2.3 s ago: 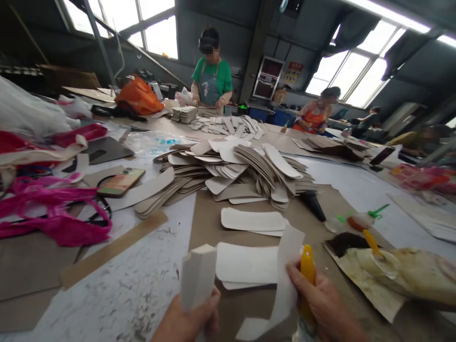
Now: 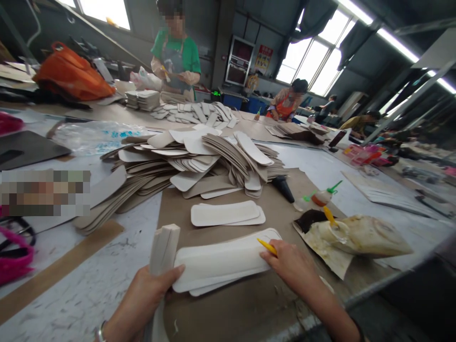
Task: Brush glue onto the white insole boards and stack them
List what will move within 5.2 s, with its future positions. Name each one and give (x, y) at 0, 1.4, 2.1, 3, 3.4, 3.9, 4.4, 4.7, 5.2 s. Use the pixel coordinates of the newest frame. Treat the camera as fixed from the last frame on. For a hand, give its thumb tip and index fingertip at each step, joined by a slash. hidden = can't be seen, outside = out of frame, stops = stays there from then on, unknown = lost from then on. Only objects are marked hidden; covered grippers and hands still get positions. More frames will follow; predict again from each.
yellow-handled glue brush: (274, 251) (304, 252) (300, 268) (297, 289) (297, 288) (293, 288) (293, 277) (291, 279) (295, 290)
bundle of white strips: hidden (145, 275) (140, 283) (137, 280) (134, 277) (140, 275) (142, 273) (139, 273) (135, 277)
white rounded insole board: (227, 260) (224, 266) (233, 264) (228, 272) (220, 274) (218, 272) (230, 266) (226, 267) (226, 271)
thin white strip: (227, 261) (224, 264) (236, 260) (230, 271) (221, 273) (218, 273) (231, 266) (227, 267) (226, 271)
right hand: (266, 251)/(269, 255) (285, 239)/(290, 257) (275, 254)/(282, 272) (270, 272)/(270, 276) (271, 272)/(269, 279) (275, 268)/(274, 286) (274, 261)/(278, 284) (268, 264)/(274, 283) (268, 271)/(269, 279)

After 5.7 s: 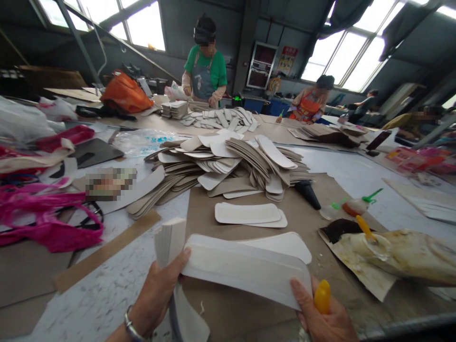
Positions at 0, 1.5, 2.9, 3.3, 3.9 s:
yellow-handled glue brush: (321, 304) (326, 246) (405, 243) (454, 274) hidden
bundle of white strips: (170, 256) hidden hidden hidden (200, 257)
white rounded insole board: (247, 271) (235, 235) (245, 208) stops
thin white strip: (247, 272) (235, 235) (245, 208) stops
right hand: (293, 279)/(289, 284) (310, 218)/(310, 239) (401, 241)/(395, 243) (443, 261)/(431, 263) unknown

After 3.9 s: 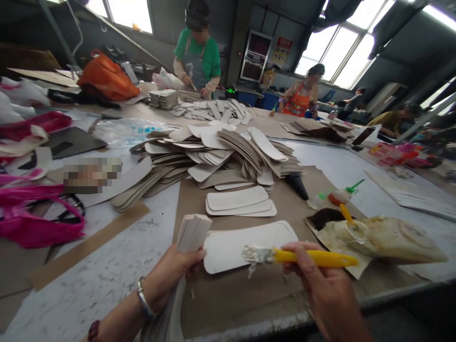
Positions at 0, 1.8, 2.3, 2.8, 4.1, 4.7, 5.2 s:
yellow-handled glue brush: hidden (264, 281) (303, 255) (282, 259) (243, 258) (240, 268) (258, 249)
bundle of white strips: (189, 247) hidden (187, 247) (186, 248) (169, 261) (179, 272) (164, 263)
thin white strip: hidden hidden hidden hidden hidden (207, 283) (250, 273)

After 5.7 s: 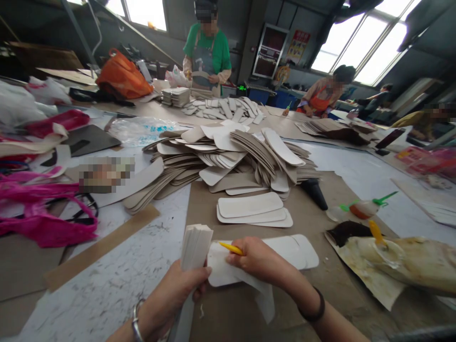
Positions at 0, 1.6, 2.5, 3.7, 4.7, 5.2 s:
yellow-handled glue brush: (237, 251) (301, 253) (342, 290) (331, 288) hidden hidden
bundle of white strips: (194, 261) (198, 253) (181, 271) (179, 260) hidden hidden
white rounded insole board: (262, 258) (262, 260) (264, 288) (256, 281) hidden hidden
thin white strip: (256, 283) (257, 260) (259, 279) (249, 275) hidden hidden
left hand: (215, 269)/(209, 277) (219, 261)/(208, 281) (208, 275)/(202, 281) (203, 267)/(199, 262) unknown
right hand: (231, 259)/(238, 265) (300, 255)/(300, 257) (311, 271)/(307, 274) (307, 262)/(305, 274) unknown

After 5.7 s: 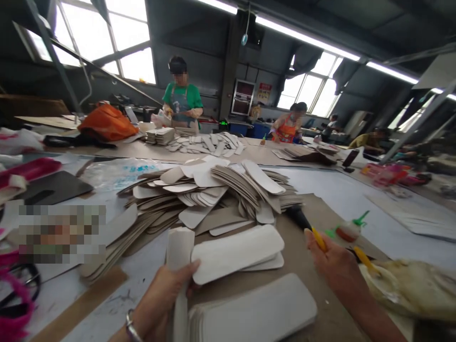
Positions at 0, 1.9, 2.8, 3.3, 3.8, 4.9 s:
yellow-handled glue brush: (322, 244) (272, 252) (281, 239) (298, 241) (316, 271) (343, 336)
bundle of white strips: (179, 264) (186, 254) (182, 254) (163, 264) (135, 297) outside
white rounded insole board: (237, 253) (232, 249) (232, 253) (229, 256) (225, 285) outside
thin white strip: (237, 253) (232, 249) (232, 253) (229, 257) (225, 287) outside
left hand: (203, 259)/(197, 273) (205, 253)/(193, 266) (201, 253)/(188, 273) (185, 259)/(181, 266) (170, 300)/(158, 297) outside
right hand: (305, 234)/(314, 250) (274, 249)/(260, 239) (269, 238)/(276, 247) (278, 241)/(286, 249) (287, 264)/(294, 267) (297, 322)/(321, 341)

